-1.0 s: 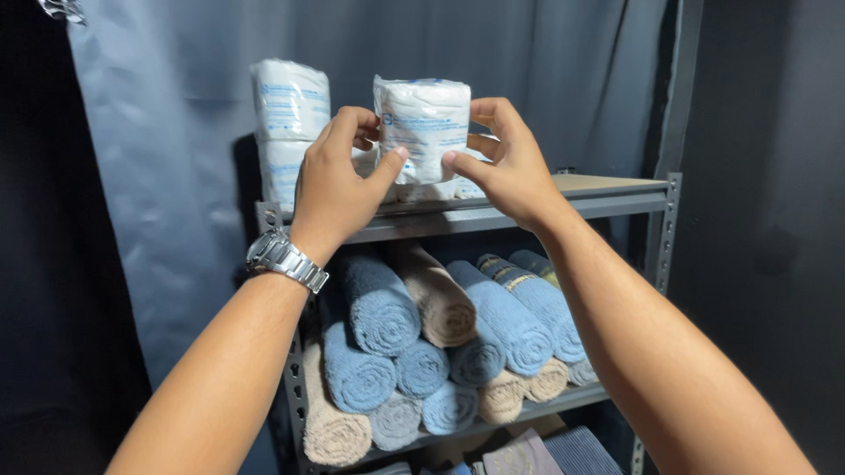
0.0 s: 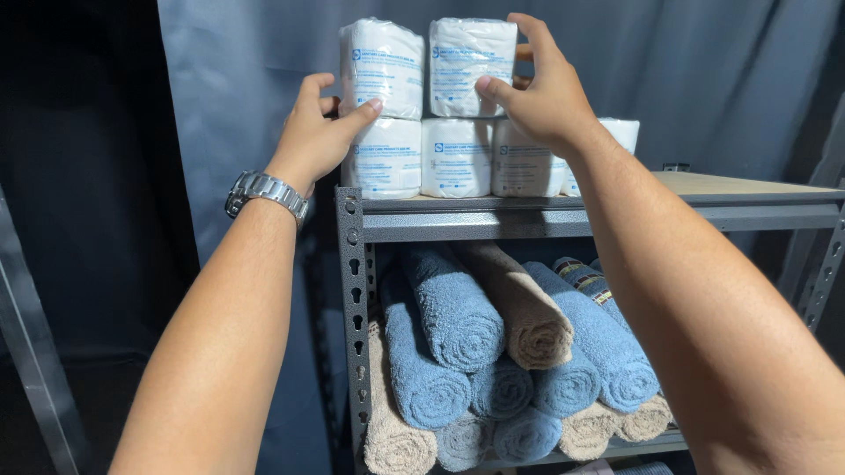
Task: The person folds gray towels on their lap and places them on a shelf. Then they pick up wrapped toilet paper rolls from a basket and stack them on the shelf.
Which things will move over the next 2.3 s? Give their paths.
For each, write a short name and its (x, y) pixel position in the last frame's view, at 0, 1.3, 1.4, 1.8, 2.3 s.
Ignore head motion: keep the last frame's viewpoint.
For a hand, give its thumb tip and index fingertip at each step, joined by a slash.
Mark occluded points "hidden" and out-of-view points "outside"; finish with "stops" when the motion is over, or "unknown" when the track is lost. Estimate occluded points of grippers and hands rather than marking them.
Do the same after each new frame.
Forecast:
left hand: (378, 105)/(337, 79) (361, 105)/(326, 89) (365, 108)/(319, 74) (601, 320)/(588, 262) outside
right hand: (483, 80)/(506, 22) (497, 87)/(530, 23) (517, 94)/(547, 20) (622, 248)/(636, 185) outside

